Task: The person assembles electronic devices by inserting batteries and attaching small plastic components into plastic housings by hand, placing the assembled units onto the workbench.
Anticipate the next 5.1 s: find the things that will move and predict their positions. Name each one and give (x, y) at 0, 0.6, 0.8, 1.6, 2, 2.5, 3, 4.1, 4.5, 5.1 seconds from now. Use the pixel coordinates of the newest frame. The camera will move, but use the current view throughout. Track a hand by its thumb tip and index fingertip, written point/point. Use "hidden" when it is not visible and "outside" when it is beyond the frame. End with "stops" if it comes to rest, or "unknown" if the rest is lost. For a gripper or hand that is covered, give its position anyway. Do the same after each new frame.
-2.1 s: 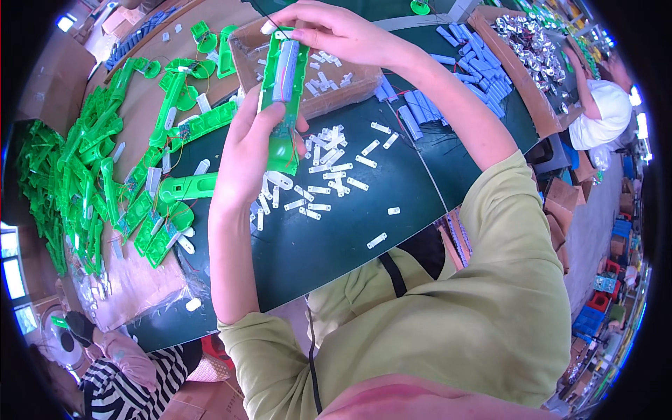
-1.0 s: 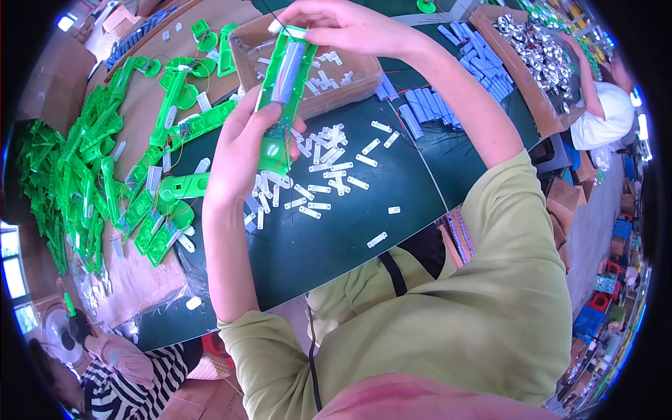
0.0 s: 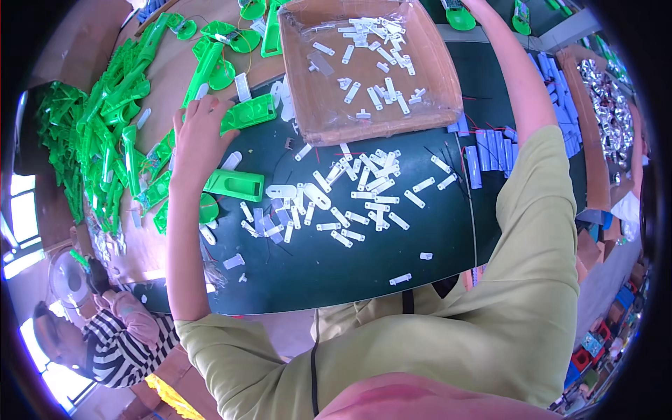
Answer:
green plastic housing: (458, 15) (501, 49) (501, 49) hidden hidden hidden hidden hidden hidden hidden
green plastic housing: (239, 114) (304, 73) (325, 182) (365, 206) (408, 179) (430, 196) (442, 195) (422, 177) (408, 175) (388, 147)
left hand: (229, 136)/(222, 104) (234, 43)/(252, 15) (199, 148)/(304, 45) (349, 222)/(348, 178) (395, 191)/(389, 158) (413, 198)/(408, 173) (420, 205)/(393, 141) (393, 176)/(380, 128) (387, 185)/(372, 133) (372, 145)/(368, 120)
right hand: outside (391, 181)/(341, 96) (408, 212)/(324, 205) (431, 192)/(402, 195) (462, 116)/(441, 117) (486, 96)/(434, 88) (517, 97)/(478, 100) (484, 123)/(419, 122) (482, 108)/(435, 91) (397, 146)/(395, 148)

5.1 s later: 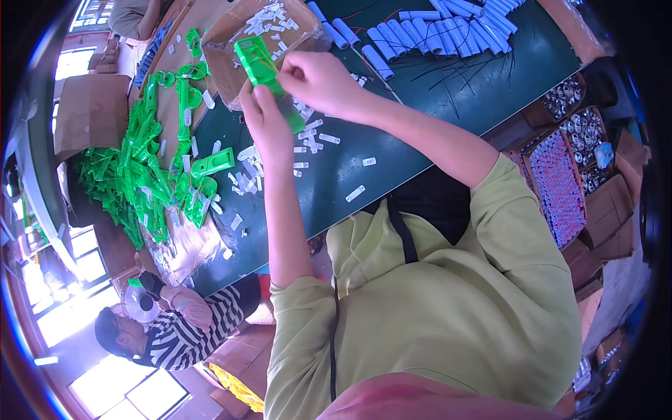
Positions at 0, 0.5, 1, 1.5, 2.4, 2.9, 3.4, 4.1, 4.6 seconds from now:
green plastic housing: (267, 82) (265, 63) (267, 67) (264, 53) (237, 52) (244, 61) (160, 134) (161, 163) (171, 105)
blue cylindrical battery: hidden hidden hidden outside (226, 23) (240, 46) hidden hidden (157, 84)
small white plastic strip: hidden hidden hidden hidden hidden hidden (299, 121) (289, 115) (237, 54)
left hand: (259, 87)/(263, 74) (270, 67)/(266, 60) (264, 78)/(269, 63) (263, 72)/(262, 42) (243, 68)/(227, 46) (236, 60)/(240, 55) (139, 124)/(148, 103) (130, 136)/(136, 118) (162, 118)/(164, 88)
right hand: (281, 78)/(291, 81) (284, 84)/(288, 78) (374, 1)/outside outside (226, 31)/(209, 5) (219, 44)/(229, 2) (301, 130)/(300, 120) (297, 112)/(293, 106) (242, 55)/(228, 45)

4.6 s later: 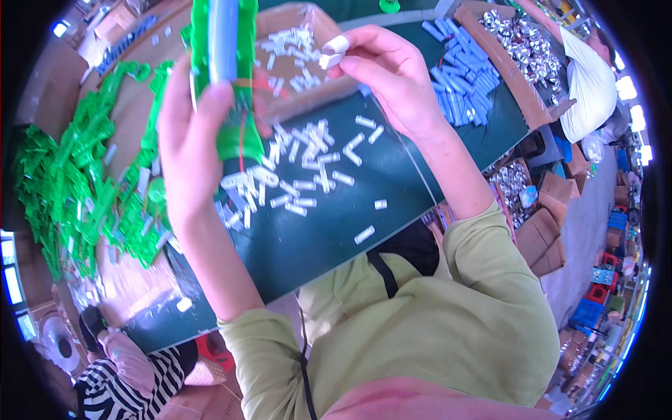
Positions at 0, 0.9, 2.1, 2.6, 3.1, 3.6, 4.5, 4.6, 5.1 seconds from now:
green plastic housing: (226, 73) (273, 72) (369, 7) stops
green plastic housing: hidden (141, 145) (148, 158) (108, 87) (132, 66) (236, 40) (292, 61) (291, 61) (251, 56)
blue cylindrical battery: (223, 37) (277, 67) outside stops
small white plastic strip: (332, 60) (278, 16) outside hidden hidden hidden hidden hidden hidden
left hand: (223, 81)/(229, 47) (281, 98)/(260, 66) (152, 128)/(146, 123) (90, 138)/(142, 63) (119, 112)/(144, 79) (231, 88)/(237, 77) (265, 93)/(284, 94) (260, 90)/(291, 93) (208, 93)/(278, 89)
right hand: (342, 64)/(329, 46) (291, 18)/(301, 7) outside (259, 53)/(231, 52) (397, 22)/outside outside/(280, 8) outside/(277, 9) outside/(277, 9) (298, 36)/outside

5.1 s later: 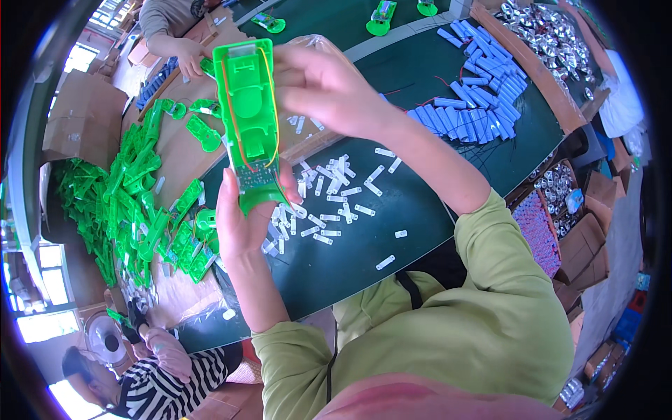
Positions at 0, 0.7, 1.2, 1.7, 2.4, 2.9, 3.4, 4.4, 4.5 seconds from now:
green plastic housing: (250, 124) (234, 109) (258, 122) (233, 132) (217, 136) (222, 129) (256, 122) (273, 133) (274, 136)
blue cylindrical battery: (449, 38) (449, 38) (449, 38) (449, 38) (449, 38) (447, 32) (407, 44) (266, 110) (270, 124)
left hand: (217, 170)/(281, 147) (248, 155)/(217, 119) (245, 151)/(242, 120) (226, 151)/(231, 124) (226, 156)/(220, 131) (233, 160)/(230, 131) (272, 156)/(265, 121) (287, 147)/(279, 120) (284, 144)/(282, 126)
right hand: (281, 104)/(248, 71) (253, 132)/(278, 114) (261, 124)/(269, 124) (263, 153)/(272, 151) (340, 87)/(345, 86) (444, 35)/(451, 36) (409, 46)/(403, 25) (264, 102)/(266, 71) (264, 101)/(267, 59)

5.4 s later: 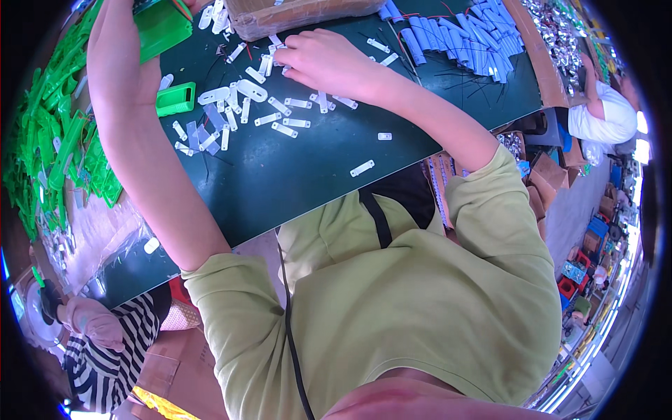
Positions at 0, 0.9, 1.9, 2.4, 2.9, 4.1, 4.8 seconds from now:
green plastic housing: (160, 23) outside outside outside outside outside outside
small white plastic strip: (284, 65) outside outside outside outside hidden hidden
left hand: outside outside outside (321, 5)/outside outside unknown
right hand: (289, 71)/(285, 62) outside outside outside outside outside unknown

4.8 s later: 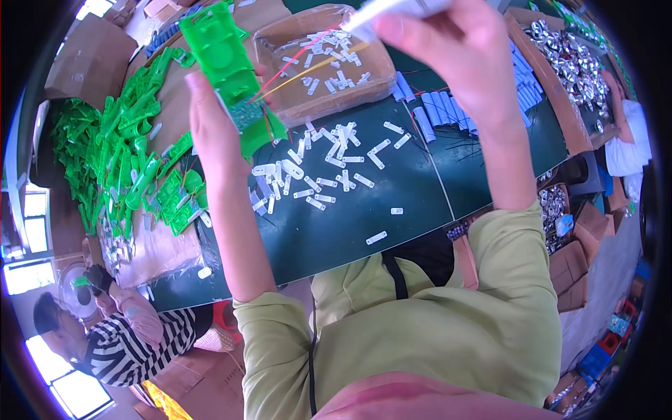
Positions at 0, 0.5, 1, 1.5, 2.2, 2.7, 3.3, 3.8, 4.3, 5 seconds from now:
green plastic housing: (231, 79) (319, 43) (330, 63) (320, 62) (269, 39) (272, 44) (261, 59) (268, 67) (259, 67) (302, 70)
blue cylindrical battery: (405, 88) (405, 88) (405, 88) (405, 88) (405, 88) (405, 88) (405, 88) (405, 88) (403, 90) (407, 56)
left hand: (193, 76)/(243, 61) (303, 62)/(314, 44) (316, 68)/(331, 60) (294, 68)/(304, 69) (281, 79)/(260, 45) (277, 71)/(262, 44) (252, 66)/(260, 53) (267, 76)/(271, 59) (254, 81)/(261, 58) (294, 88)/(304, 62)
right hand: (380, 23)/(367, 3) outside outside outside/(303, 17) (308, 32)/(297, 50) (296, 56)/(301, 57) (280, 87)/(289, 83) (311, 92)/(313, 84) (397, 85)/(394, 74) (420, 52)/(410, 41)

